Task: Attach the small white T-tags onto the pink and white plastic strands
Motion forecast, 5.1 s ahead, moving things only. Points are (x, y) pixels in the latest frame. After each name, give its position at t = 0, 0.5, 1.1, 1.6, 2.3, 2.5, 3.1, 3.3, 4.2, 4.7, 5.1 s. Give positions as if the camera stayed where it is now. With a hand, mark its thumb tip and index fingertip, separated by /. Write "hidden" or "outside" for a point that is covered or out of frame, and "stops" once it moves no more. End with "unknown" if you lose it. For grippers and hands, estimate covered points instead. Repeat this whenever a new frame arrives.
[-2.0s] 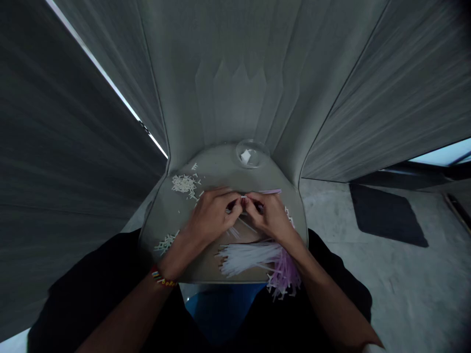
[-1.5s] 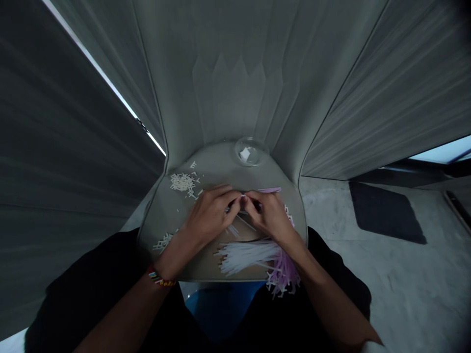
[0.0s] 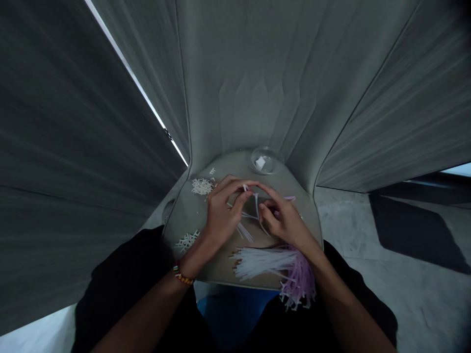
short pink plastic strand: (252, 191) (246, 189) (266, 194) (261, 200) (264, 197) (271, 195) hidden hidden hidden hidden hidden
white plastic strand: (259, 215) (254, 213) (256, 221) (255, 224) (257, 223) (263, 221) (274, 225) stops
small white T-tag: hidden hidden hidden hidden hidden hidden (222, 179) (235, 156) (263, 156) (263, 158) (266, 160)
left hand: (251, 189)/(258, 184) (237, 183)/(234, 180) (257, 202)/(267, 191) (256, 199)/(262, 200) (260, 198)/(267, 192) (218, 180)/(223, 177) (223, 179)/(221, 178) (238, 160)/(234, 157) (260, 154)/(263, 154) (259, 156)/(263, 156) (264, 162)/(266, 161)
right hand: (261, 206)/(256, 184) (271, 197)/(266, 196) (271, 198)/(266, 201) (264, 205)/(260, 205) (268, 200)/(261, 196) (276, 195)/(270, 194) (276, 193)/(271, 191) (275, 192)/(269, 191) stops

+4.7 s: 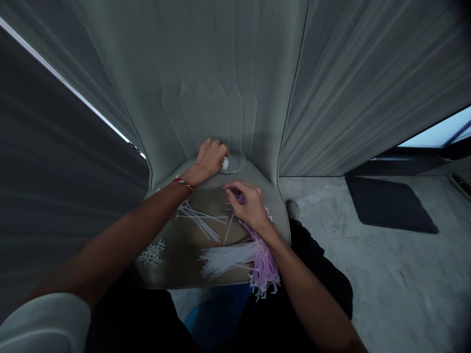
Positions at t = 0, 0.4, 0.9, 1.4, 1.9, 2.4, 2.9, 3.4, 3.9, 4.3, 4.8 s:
white plastic strand: (228, 225) (227, 226) (218, 222) stops
small white T-tag: (226, 160) (220, 161) (216, 195) (217, 197) (218, 199) (218, 200) (218, 200) (220, 198) (220, 198) (220, 197) (217, 196)
left hand: (221, 158)/(226, 157) (218, 164)/(222, 162) (216, 197)/(216, 191) (216, 199)/(216, 195) (218, 200)/(218, 197) (219, 200)/(218, 199) (219, 200)/(217, 200) (218, 199)/(217, 199) (219, 199)/(219, 200) (218, 199)/(219, 198) (217, 196)/(216, 195)
right hand: (228, 191)/(222, 192) (226, 193)/(221, 193) (224, 198)/(222, 200) (224, 201)/(222, 203) (222, 201)/(222, 204) (222, 202)/(222, 205) (222, 203)/(222, 207) (222, 201)/(222, 205) (220, 201)/(223, 206) (221, 199)/(221, 202) (220, 197)/(217, 199)

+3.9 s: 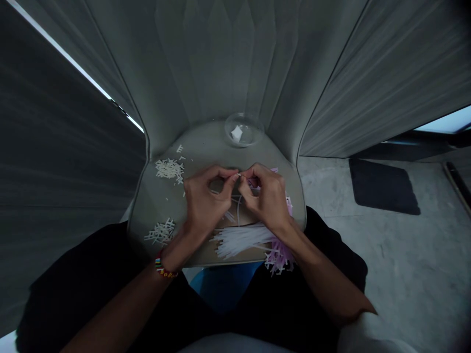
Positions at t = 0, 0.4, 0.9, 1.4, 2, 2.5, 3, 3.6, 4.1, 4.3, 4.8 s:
short pink plastic strand: hidden hidden (242, 173) (240, 175) (245, 172) (241, 168) (234, 167) (243, 175) (245, 173) (242, 175) (238, 179)
white plastic strand: (238, 206) (238, 205) (239, 205) (236, 203) (241, 204) (235, 197) (232, 194) (233, 193) (226, 196) (230, 198) (231, 197)
left hand: (238, 176)/(238, 176) (238, 175)/(239, 174) (238, 172)/(236, 171) (238, 180)/(237, 178) (241, 183)/(241, 179) (236, 179)/(233, 173) (234, 175)/(230, 169) (235, 174)/(229, 168) (231, 168)/(235, 165) (235, 172)/(237, 171) (230, 176)/(237, 176)
right hand: (240, 178)/(243, 184) (242, 175)/(240, 179) (241, 174)/(237, 175) (243, 173)/(235, 172) (249, 167)/(242, 164) (256, 162)/(247, 167) (237, 174)/(232, 175) (238, 171)/(238, 174) (242, 172)/(243, 174) (240, 177)/(239, 177) (238, 183)/(233, 185)

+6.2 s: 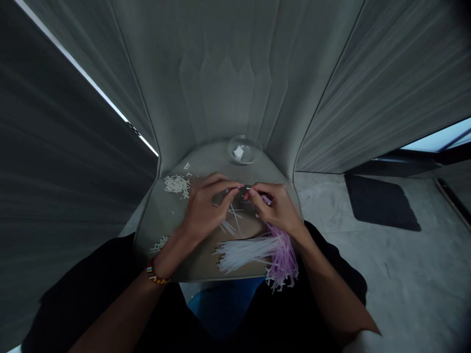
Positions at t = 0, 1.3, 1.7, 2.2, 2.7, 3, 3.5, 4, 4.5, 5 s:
left hand: (237, 189)/(243, 186) (237, 191)/(243, 191) (236, 195)/(243, 194) stops
right hand: (248, 193)/(245, 202) (245, 194)/(245, 205) (244, 196)/(245, 208) stops

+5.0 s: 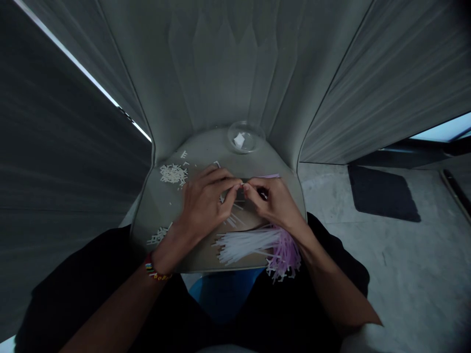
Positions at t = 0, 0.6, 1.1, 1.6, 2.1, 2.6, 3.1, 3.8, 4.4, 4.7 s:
white plastic strand: hidden hidden hidden hidden hidden hidden (234, 216) (230, 213) (234, 207) (233, 205)
small white T-tag: hidden hidden hidden hidden (240, 185) (238, 185) (240, 183) (244, 180) stops
left hand: (237, 186)/(241, 187) (237, 187)/(241, 188) (236, 187)/(241, 188) (235, 188)/(242, 187) (237, 183)/(235, 184) (232, 186)/(228, 194) (239, 183)/(240, 178) stops

